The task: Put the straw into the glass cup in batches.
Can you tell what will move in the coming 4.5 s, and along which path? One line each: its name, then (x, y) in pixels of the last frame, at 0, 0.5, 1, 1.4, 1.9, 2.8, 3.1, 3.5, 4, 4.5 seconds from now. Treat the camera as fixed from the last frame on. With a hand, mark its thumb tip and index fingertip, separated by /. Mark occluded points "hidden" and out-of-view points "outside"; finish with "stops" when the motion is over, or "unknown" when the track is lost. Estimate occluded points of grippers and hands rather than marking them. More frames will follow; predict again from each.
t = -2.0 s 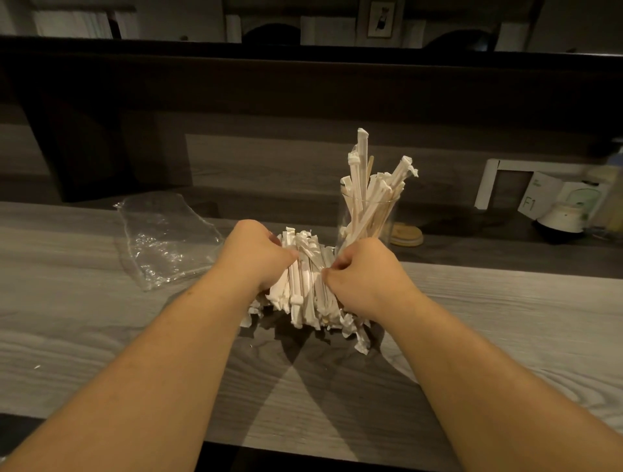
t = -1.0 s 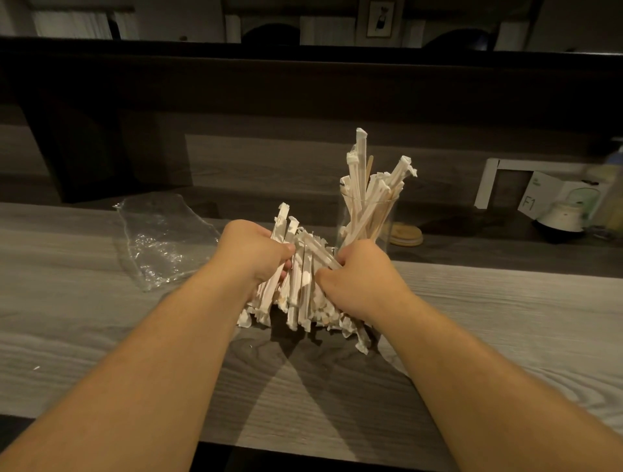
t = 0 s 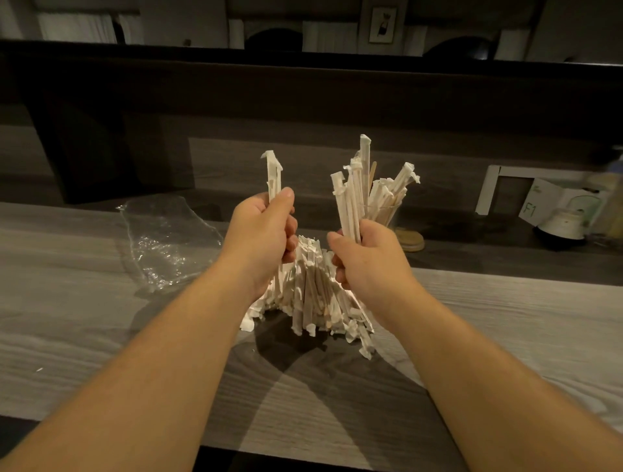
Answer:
small bunch of paper-wrapped straws: (276, 216) (286, 232) (284, 217) (343, 155) (352, 139) (363, 186) (363, 195) hidden hidden hidden
small bunch of paper-wrapped straws: (351, 232) (356, 245) (375, 239) (413, 177) (435, 147) (408, 174) (407, 178) (391, 186) hidden hidden
left hand: (287, 190)/(294, 210) (304, 209)/(304, 238) (293, 196)/(310, 223) (357, 127)/(357, 165) (371, 113)/(354, 152) (377, 152)/(356, 160) (362, 156)/(364, 143) (360, 148)/(375, 145) (405, 182)/(381, 171) (360, 178)/(367, 157)
right hand: (331, 230)/(329, 235) (335, 230)/(335, 261) (358, 229)/(357, 267) (393, 170)/(388, 198) (413, 136)/(420, 143) (390, 162)/(395, 180) (397, 165)/(410, 143) (399, 138)/(382, 154) (404, 131)/(371, 151) (391, 171)/(383, 161)

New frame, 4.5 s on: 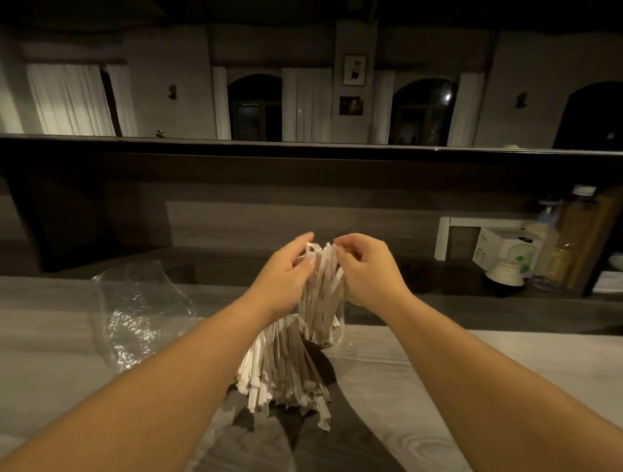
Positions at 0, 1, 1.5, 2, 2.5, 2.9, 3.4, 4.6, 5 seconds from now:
small bunch of paper-wrapped straws: hidden hidden hidden (233, 345) (236, 339) (237, 327) (230, 322) (231, 296) (228, 292)
small bunch of paper-wrapped straws: hidden hidden hidden (266, 355) (272, 348) (282, 332) (288, 322) (285, 292) (289, 302)
left hand: (312, 255)/(319, 234) (237, 332)/(238, 323) (243, 332)/(231, 333) (238, 329)/(233, 313) (242, 317)/(233, 304) (243, 312)/(232, 293) (239, 310)/(228, 293) (235, 286)/(238, 272) (231, 282)/(246, 283)
right hand: (338, 248)/(332, 237) (288, 331)/(279, 330) (252, 332)/(268, 338) (252, 339)/(271, 347) (271, 340)/(271, 346) (279, 319)/(269, 329) (288, 309)/(278, 316) (274, 284)/(262, 287) (274, 290)/(267, 297)

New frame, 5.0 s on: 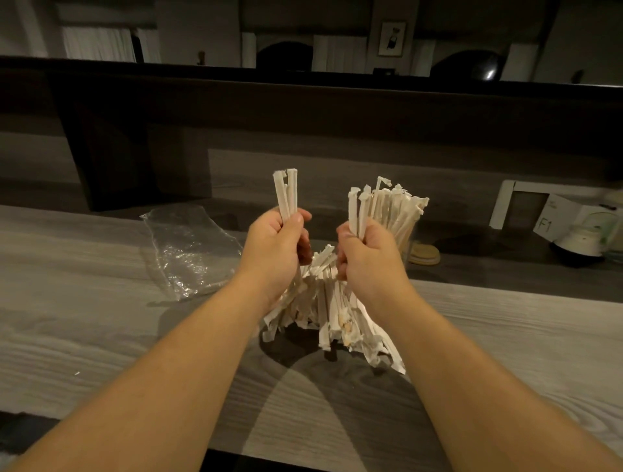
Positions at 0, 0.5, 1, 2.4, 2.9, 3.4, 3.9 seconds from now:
small bunch of paper-wrapped straws: (291, 224) (299, 209) (336, 180) (379, 216) hidden hidden hidden
small bunch of paper-wrapped straws: (357, 238) (408, 220) (459, 205) (402, 210) hidden hidden hidden
left hand: (295, 213)/(311, 216) (297, 180)/(317, 208) (348, 150)/(359, 178) (383, 177)/(387, 191) (382, 189)/(392, 178) (343, 189)/(345, 187) (306, 249)/(306, 247)
right hand: (341, 224)/(333, 232) (412, 185)/(394, 218) (472, 173)/(446, 193) (402, 183)/(399, 195) (391, 197)/(383, 180) (392, 191)/(393, 169) (342, 246)/(346, 234)

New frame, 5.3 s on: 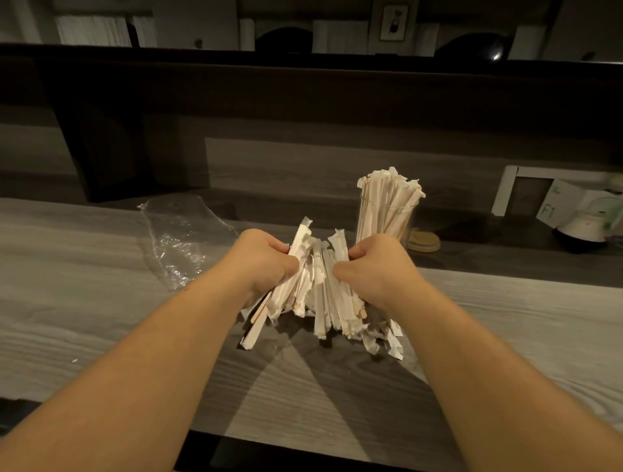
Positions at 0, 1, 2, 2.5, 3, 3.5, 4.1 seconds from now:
small bunch of paper-wrapped straws: (287, 272) (266, 196) (288, 214) (282, 203) (291, 199) (323, 162) (349, 163)
small bunch of paper-wrapped straws: (345, 275) (374, 214) (366, 228) (384, 217) (412, 202) (462, 189) (464, 187)
left hand: (293, 270)/(298, 267) (272, 176)/(288, 180) (298, 203)/(309, 228) (290, 184)/(300, 207) (313, 191)/(313, 203) (348, 148)/(346, 155) (368, 154)/(367, 163)
right hand: (338, 272)/(344, 278) (362, 195)/(344, 213) (358, 199)/(340, 230) (368, 195)/(354, 217) (389, 177)/(384, 199) (450, 162)/(454, 177) (441, 176)/(447, 184)

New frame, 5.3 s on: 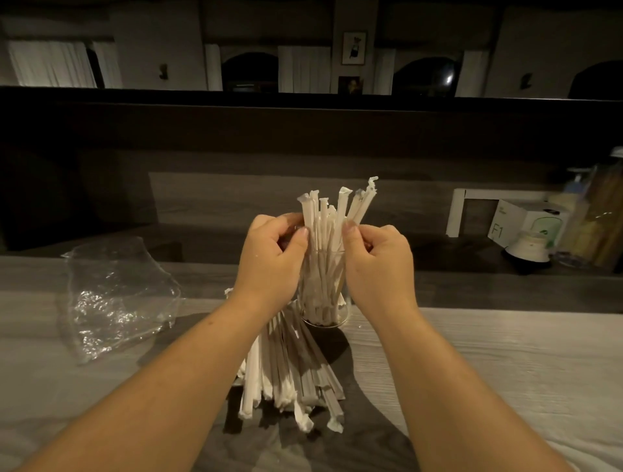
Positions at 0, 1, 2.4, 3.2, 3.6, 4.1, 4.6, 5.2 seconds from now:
small bunch of paper-wrapped straws: (312, 243) (316, 263) hidden hidden hidden hidden hidden hidden
small bunch of paper-wrapped straws: (347, 235) (338, 253) hidden hidden hidden hidden hidden hidden
small bunch of paper-wrapped straws: hidden hidden hidden (229, 331) (225, 333) (226, 322) (228, 318) (222, 320)
small bunch of paper-wrapped straws: hidden hidden hidden (291, 339) (294, 339) (298, 330) (301, 336) (305, 331)
left hand: (302, 225)/(311, 213) (316, 228)/(323, 201) (250, 302)/(245, 310) (264, 303)/(244, 307) (239, 312)/(240, 310) (232, 306)/(241, 305) (239, 305)/(247, 303) (238, 300)/(244, 296)
right hand: (349, 221)/(342, 256) (346, 224)/(341, 240) (290, 289)/(287, 271) (277, 326)/(291, 340) (286, 327)/(295, 339) (295, 321)/(295, 327) (292, 324)/(301, 336) (294, 311)/(300, 329)

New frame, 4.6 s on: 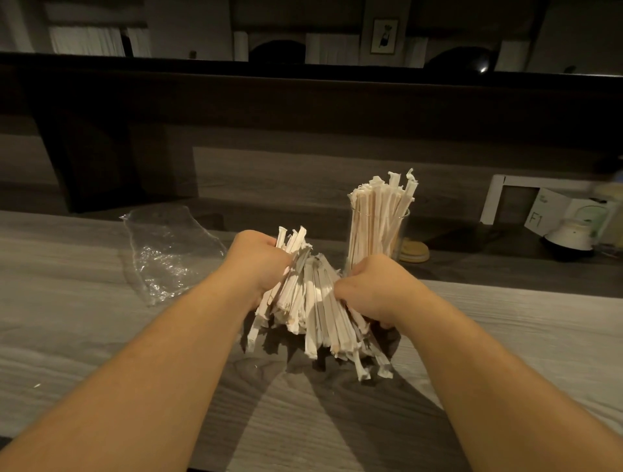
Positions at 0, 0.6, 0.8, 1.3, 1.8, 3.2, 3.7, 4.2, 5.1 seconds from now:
small bunch of paper-wrapped straws: (275, 277) (271, 278) (271, 274) (272, 264) (277, 251) (283, 231) (273, 205) (281, 230) (275, 218)
small bunch of paper-wrapped straws: (346, 297) (350, 292) (350, 285) (347, 282) (347, 274) (356, 261) (366, 240) (371, 255) (394, 226)
left hand: (286, 266)/(293, 265) (285, 261)/(291, 258) (281, 252)/(290, 243) (286, 242)/(289, 228) (281, 229)/(283, 213) (291, 206)/(299, 206) (280, 167)/(289, 204) (300, 198)/(293, 226) (258, 176)/(291, 209)
right hand: (337, 285)/(345, 297) (340, 273)/(345, 290) (342, 266)/(344, 284) (328, 261)/(332, 261) (331, 252)/(329, 265) (334, 223)/(334, 245) (360, 199)/(349, 219) (344, 215)/(344, 249) (406, 177)/(380, 220)

